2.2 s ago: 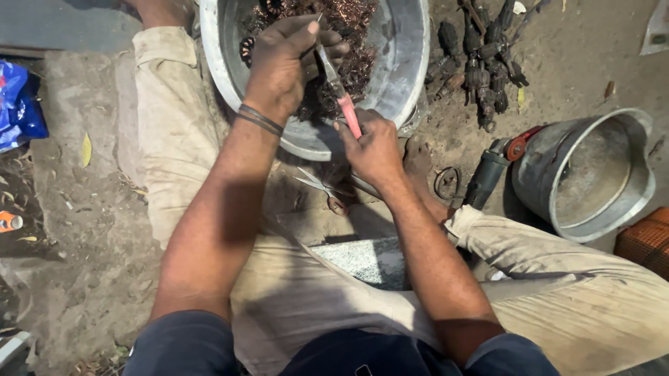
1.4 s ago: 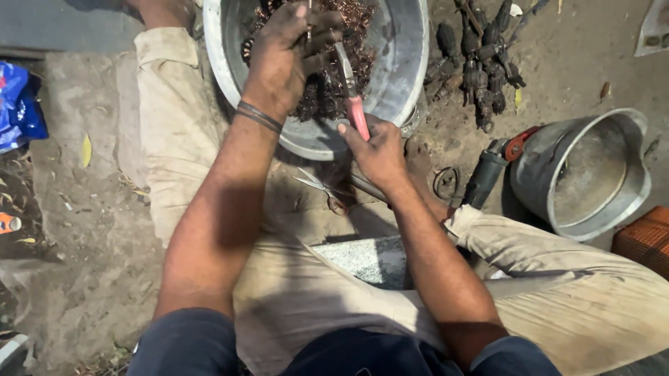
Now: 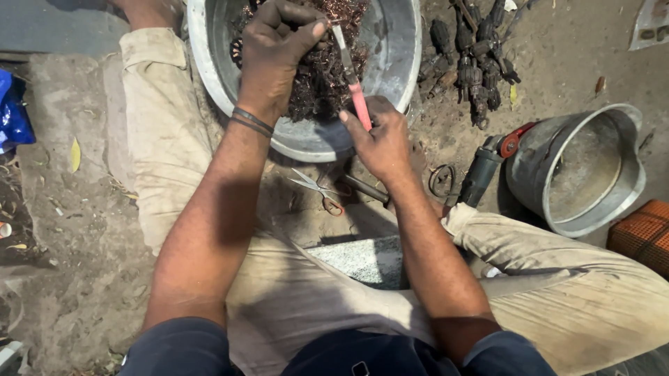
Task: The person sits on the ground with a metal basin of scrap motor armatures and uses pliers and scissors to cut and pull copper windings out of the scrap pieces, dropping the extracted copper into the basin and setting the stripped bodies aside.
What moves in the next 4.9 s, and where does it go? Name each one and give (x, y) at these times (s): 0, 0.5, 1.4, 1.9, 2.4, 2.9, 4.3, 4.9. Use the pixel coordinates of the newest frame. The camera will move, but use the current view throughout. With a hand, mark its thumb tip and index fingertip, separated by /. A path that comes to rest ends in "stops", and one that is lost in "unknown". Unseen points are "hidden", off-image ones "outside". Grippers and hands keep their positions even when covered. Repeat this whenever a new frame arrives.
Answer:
pink-handled pliers: (353, 84) (353, 87) (355, 88) (344, 93) (334, 104) (342, 94) (355, 87) (343, 90)
small scrap motor armature: (309, 23) (314, 30) (321, 30) (317, 27) (303, 21) (295, 8) (315, 36) (318, 15)
left hand: (319, 28)/(308, 21) (326, 33)/(317, 23) (327, 38)/(323, 12) (316, 16)/(310, 39) (295, 12)/(312, 29) (285, 7)/(290, 3) (330, 40)/(319, 25) (326, 27)/(319, 1)
right hand: (344, 117)/(350, 117) (343, 121)/(342, 122) (342, 119)/(348, 122) (332, 125)/(342, 133) (333, 133)/(325, 138) (333, 129)/(335, 128) (344, 120)/(348, 121) (335, 123)/(330, 125)

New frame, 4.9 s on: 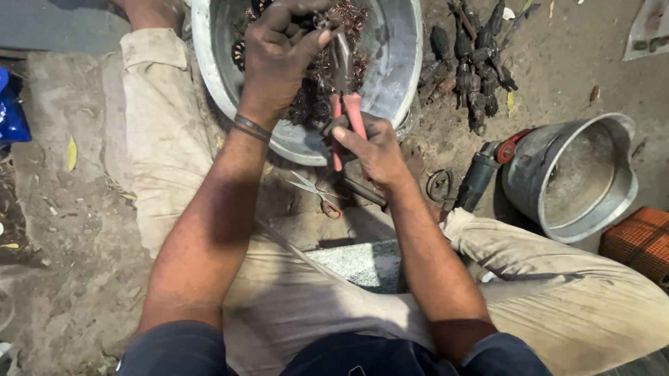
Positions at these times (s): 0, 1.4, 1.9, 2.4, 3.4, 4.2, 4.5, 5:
pink-handled pliers: (345, 96) (371, 173) stops
orange-handled scissors: (318, 192) (318, 192) (316, 195) (326, 205) (431, 114) (402, 115) (381, 109) (361, 113)
small scrap motor armature: (322, 22) hidden hidden hidden (335, 43) (339, 44) (330, 35) (325, 32)
right hand: (336, 129)/(331, 130) (349, 194)/(349, 186) (321, 212)/(324, 212) (335, 213)/(336, 200) (394, 96)/(396, 60) (366, 102)/(367, 72) (355, 105)/(356, 70) (336, 98)/(345, 67)

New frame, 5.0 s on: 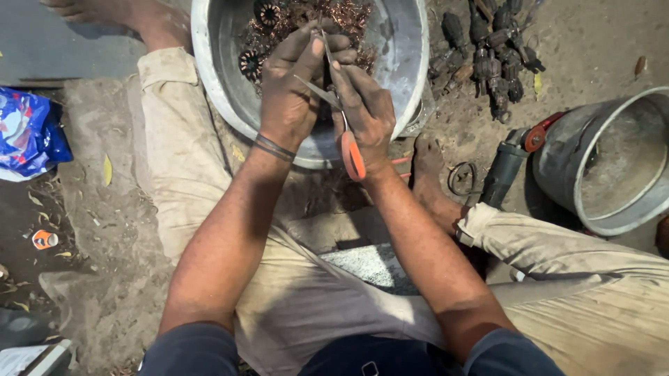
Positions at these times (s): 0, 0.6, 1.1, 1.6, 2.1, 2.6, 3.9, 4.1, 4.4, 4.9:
orange-handled scissors: (344, 117) (389, 114) (372, 101) (344, 103) (331, 117) (344, 115) (378, 93) (370, 110) (385, 107) (395, 99)
small scrap motor armature: (317, 34) (324, 44) (314, 32) (299, 26) (301, 31) (297, 26) (321, 52) (316, 54) (294, 55) (306, 50)
left hand: (317, 42)/(329, 25) (327, 53)/(334, 29) (319, 41)/(319, 19) (302, 32)/(307, 15) (299, 24)/(306, 55) (281, 29)/(315, 59) (312, 41)/(332, 44) (304, 38)/(316, 55) (276, 30)/(308, 45) (300, 35)/(317, 30)
right hand: (334, 100)/(337, 68) (363, 97)/(357, 68) (353, 83)/(343, 52) (332, 87)/(325, 51) (320, 105)/(310, 72) (323, 97)/(325, 63) (328, 76)/(328, 64) (322, 86)/(328, 85) (339, 80)/(348, 80) (361, 70)/(362, 60)

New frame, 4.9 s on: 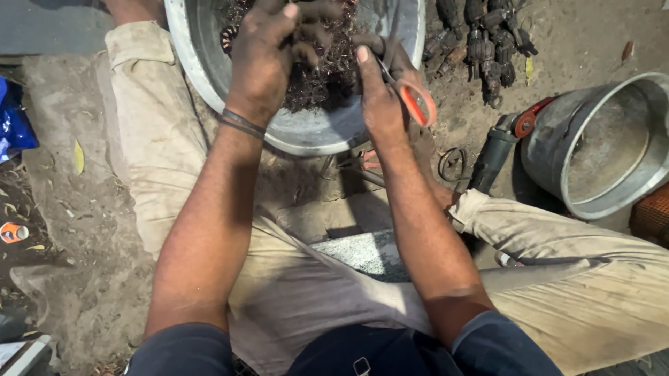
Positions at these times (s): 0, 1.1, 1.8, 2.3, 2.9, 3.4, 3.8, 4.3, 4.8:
orange-handled scissors: (394, 79) (378, 78) (400, 86) (389, 93) (386, 89) (372, 91) (330, 96) (390, 62) (388, 80)
small scrap motor armature: (300, 23) (317, 26) (308, 17) (313, 28) (318, 32) (317, 27) (315, 19) (316, 19) (310, 9)
left hand: (294, 5)/(312, 0) (326, 50)/outside (320, 33)/outside (327, 45)/(333, 5) (332, 42)/(335, 11) (323, 39)/(322, 3) (320, 31)/outside (325, 28)/outside (317, 19)/outside
right hand: (358, 47)/(359, 36) (349, 61)/(352, 55) (362, 55)/(365, 38) (348, 65)/(351, 54) (348, 55)/(350, 54) (345, 59)/(353, 42) (326, 66)/(330, 43) (352, 40)/(353, 28) (375, 42)/(362, 24)

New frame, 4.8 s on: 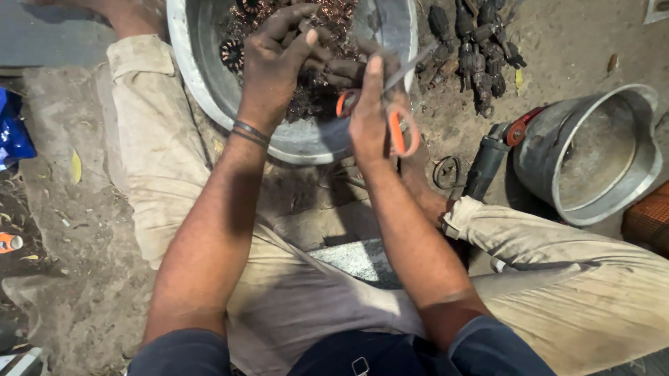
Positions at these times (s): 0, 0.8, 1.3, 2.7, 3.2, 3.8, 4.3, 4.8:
orange-handled scissors: (383, 94) (370, 70) (358, 73) (362, 73) (407, 50) (381, 81) (381, 82) (358, 81)
small scrap motor armature: (307, 27) (324, 49) (320, 46) (327, 56) (315, 77) (313, 49) (315, 38) (319, 45)
left hand: (314, 36)/(315, 9) (326, 59)/(324, 33) (326, 46)/(330, 43) (329, 57)/(326, 65) (321, 65)/(320, 67) (301, 40)/(332, 31) (315, 43)/(327, 31) (316, 50)/(330, 35)
right hand: (370, 58)/(357, 41) (339, 50)/(338, 51) (335, 51)/(331, 50) (341, 44)/(339, 53) (391, 17)/(371, 23) (347, 64)/(351, 50) (345, 58)/(351, 47) (326, 61)/(328, 55)

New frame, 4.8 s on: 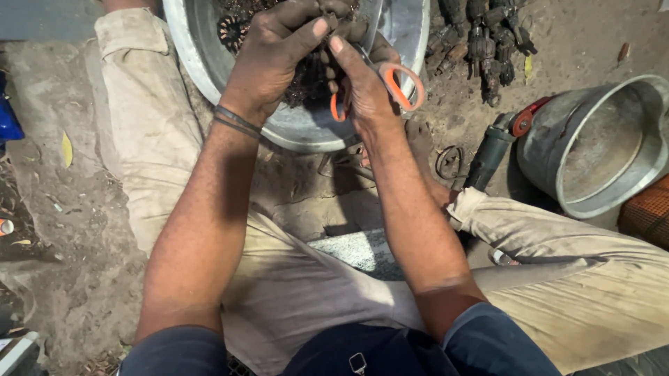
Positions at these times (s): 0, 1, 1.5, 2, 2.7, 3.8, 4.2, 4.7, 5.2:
orange-handled scissors: (368, 63) (371, 73) (413, 74) (403, 91) (367, 100) (393, 87) (353, 96) (378, 70) (389, 89)
small scrap motor armature: (328, 21) (323, 21) (313, 31) (317, 39) (310, 18) (308, 33) (312, 3) (307, 1) (313, 11)
left hand: (326, 27)/(340, 11) (332, 37)/(327, 4) (334, 46)/(309, 21) (332, 53)/(312, 31) (316, 27)/(301, 12) (312, 41)/(302, 24) (318, 16)/(297, 8) (315, 17)/outside (318, 24)/outside
right hand: (335, 40)/(337, 33) (342, 56)/(339, 53) (373, 58)/(369, 33) (355, 72)/(349, 57) (333, 62)/(330, 45) (339, 64)/(338, 52) (321, 40)/(325, 26) (344, 33)/(348, 4) (344, 53)/(348, 43)

